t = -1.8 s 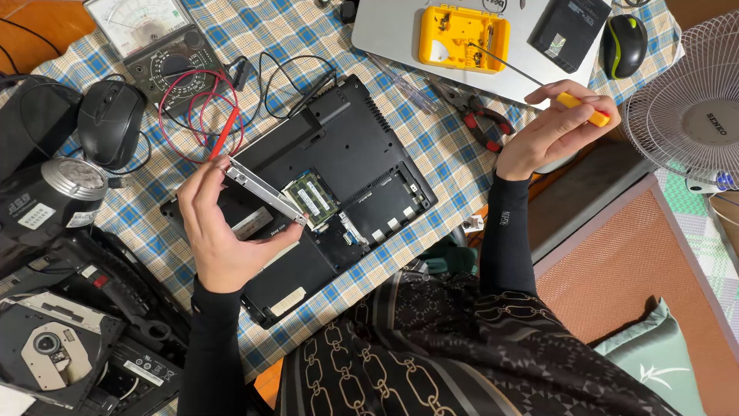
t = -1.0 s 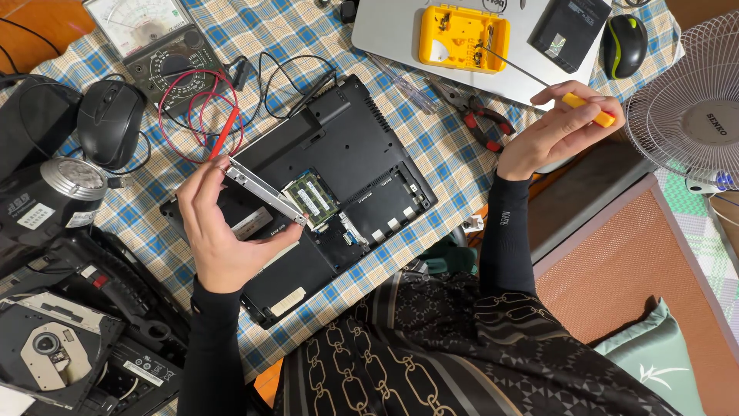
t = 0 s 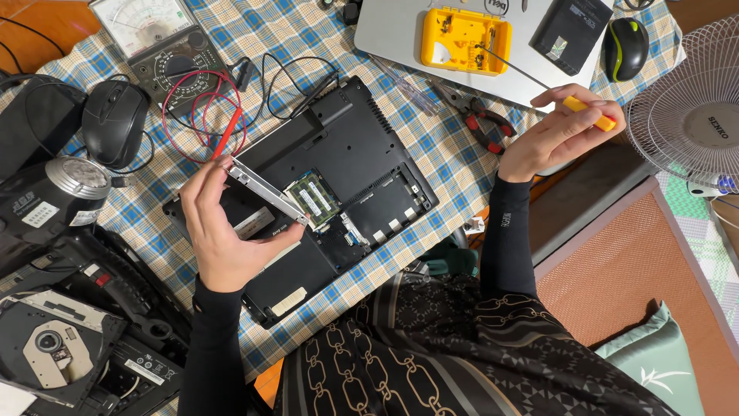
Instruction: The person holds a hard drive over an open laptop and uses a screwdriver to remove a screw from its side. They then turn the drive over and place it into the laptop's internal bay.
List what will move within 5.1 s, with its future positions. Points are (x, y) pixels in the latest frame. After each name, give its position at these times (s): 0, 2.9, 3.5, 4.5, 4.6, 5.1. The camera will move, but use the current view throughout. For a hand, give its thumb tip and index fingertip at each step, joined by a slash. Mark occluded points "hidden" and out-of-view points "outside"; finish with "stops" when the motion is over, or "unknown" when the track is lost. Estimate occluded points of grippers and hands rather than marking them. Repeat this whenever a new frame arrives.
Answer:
hard drive in metal caddy: (266, 193) (247, 252) (260, 241) (251, 210) (248, 205) (270, 201)
yellow and red screwdriver: (563, 98) hidden hidden (381, 57) (384, 51) (400, 54)
left hand: (297, 216)/(225, 162) (300, 261)/(182, 221) (304, 245)/(217, 216) (301, 233)/(209, 185) (300, 233)/(211, 184) (311, 232)/(235, 174)
right hand: (594, 117)/(587, 104) (539, 41)/(510, 41) (471, 47)/(444, 54) (431, 49)/(413, 62) (434, 52)/(417, 63) (447, 54)/(428, 66)

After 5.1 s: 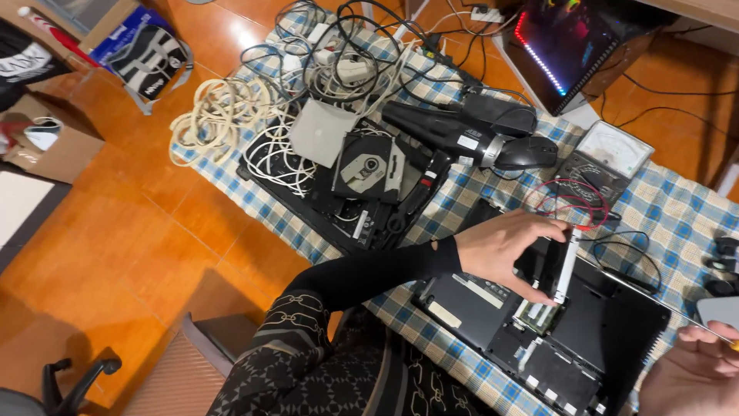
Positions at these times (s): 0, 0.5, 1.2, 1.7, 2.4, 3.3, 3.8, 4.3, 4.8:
hard drive in metal caddy: (551, 265) (547, 270) (544, 260) (538, 256) (540, 250) stops
yellow and red screwdriver: (695, 324) (694, 323) (694, 324) (687, 328) (674, 327) (681, 331) (689, 337) (688, 339) (682, 334)
left hand: (541, 304)/(558, 236) (537, 309)/(551, 241) (538, 293)/(552, 240) (537, 295)/(540, 233) (540, 291)/(535, 228) stops
right hand: outside/(710, 356) outside/(713, 347) outside/(721, 363) (723, 341)/(737, 337) (711, 338)/(720, 337) (716, 341)/(728, 342) (721, 350)/outside (720, 352)/outside (719, 348)/(733, 347)

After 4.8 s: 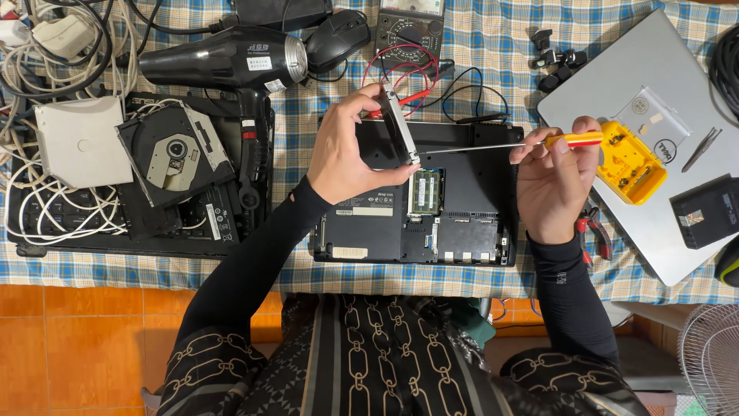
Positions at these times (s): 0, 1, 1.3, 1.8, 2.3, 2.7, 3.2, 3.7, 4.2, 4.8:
yellow and red screwdriver: (536, 143) (536, 144) (536, 145) (536, 144) (535, 143) (536, 142) (536, 145) (539, 144) (635, 160) (615, 217)
left hand: (412, 166)/(373, 105) (412, 167)/(376, 108) (411, 166)/(375, 107) (411, 166)/(373, 107) (408, 164)/(372, 110) (409, 165)/(371, 108) (409, 164)/(373, 109) (409, 163)/(373, 108) (414, 154)/(376, 101) (414, 149)/(378, 87)
right hand: (564, 141)/(573, 133) (561, 141)/(572, 136) (562, 142)/(570, 135) (562, 142)/(570, 135) (561, 139)/(569, 135) (562, 138)/(570, 134) (560, 142)/(570, 137) (565, 140)/(575, 136) (674, 165)/(683, 161) (632, 222)/(643, 224)

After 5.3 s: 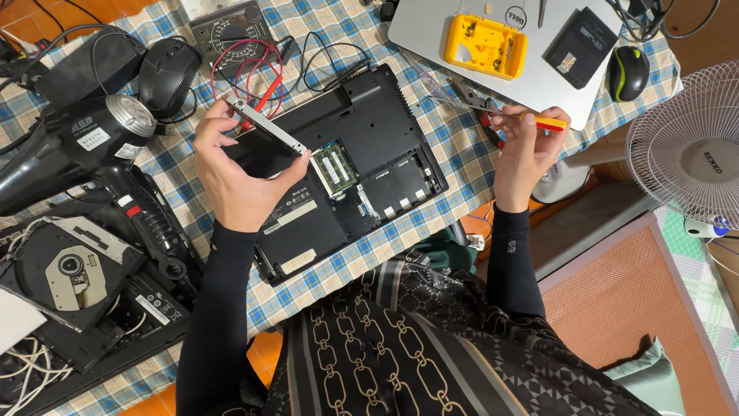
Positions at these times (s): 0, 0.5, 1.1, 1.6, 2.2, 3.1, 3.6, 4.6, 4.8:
yellow and red screwdriver: (517, 117) (510, 127) (508, 127) (511, 126) (514, 129) (515, 129) (521, 132) stops
right hand: (530, 117)/(542, 113) (521, 128)/(535, 124) (518, 128)/(533, 124) (522, 126)/(538, 125) (526, 128)/(541, 126) (525, 129)/(540, 127) (534, 130)/(548, 130) stops

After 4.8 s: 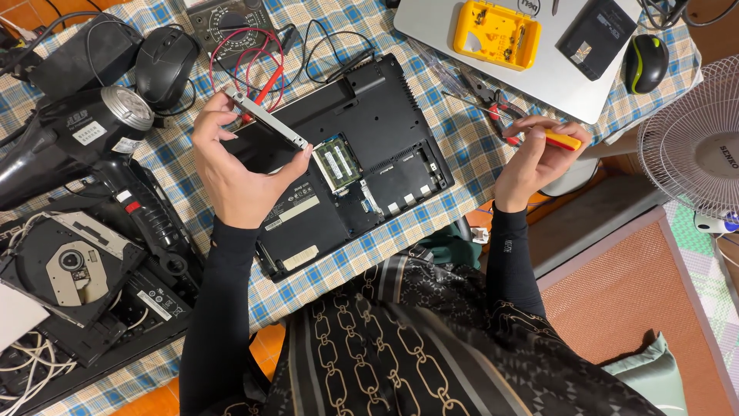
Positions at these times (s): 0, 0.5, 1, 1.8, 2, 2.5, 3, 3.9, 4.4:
hard drive in metal caddy: (262, 132) (261, 132) (262, 132) (260, 127) (265, 133) (229, 138) (213, 144) (222, 145) (225, 144)
yellow and red screwdriver: (531, 128) (534, 129) (535, 131) (539, 124) (566, 107) (444, 17) (348, 78) (318, 99) (315, 109)
left hand: (304, 148)/(227, 112) (304, 148)/(230, 119) (304, 147)/(228, 118) (304, 149)/(218, 107) (303, 152)/(232, 123) (278, 159)/(241, 131) (266, 162)/(226, 134) (278, 166)/(185, 142) (277, 166)/(186, 143)
right hand: (540, 127)/(557, 129) (542, 127)/(561, 129) (543, 128)/(561, 132) (552, 122)/(584, 119) (578, 95)/(635, 92) (469, 28)/outside (364, 77)/outside (325, 98)/(350, 32) (313, 108)/(349, 52)

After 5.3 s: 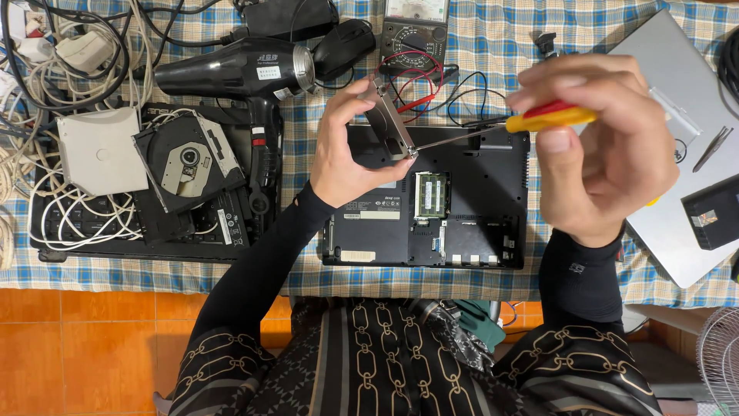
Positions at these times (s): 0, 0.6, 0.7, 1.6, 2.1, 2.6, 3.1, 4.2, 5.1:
yellow and red screwdriver: (513, 125) (501, 140) (503, 132) (508, 138) (526, 111) (511, 101) (502, 128) (509, 119) (508, 113)
left hand: (408, 160)/(368, 103) (408, 159)/(390, 116) (408, 159)/(391, 115) (408, 157)/(363, 107) (410, 151)/(366, 96) (412, 155)/(373, 94) (414, 154)/(377, 99) (414, 152)/(382, 96) (417, 148)/(382, 92)
right hand: (517, 140)/(560, 104) (510, 144)/(540, 115) (522, 133)/(542, 102) (513, 147)/(549, 114) (569, 122)/(575, 90) (525, 96)/(542, 85) (532, 129)/(543, 96) (529, 116)/(549, 88) (524, 122)/(546, 79)

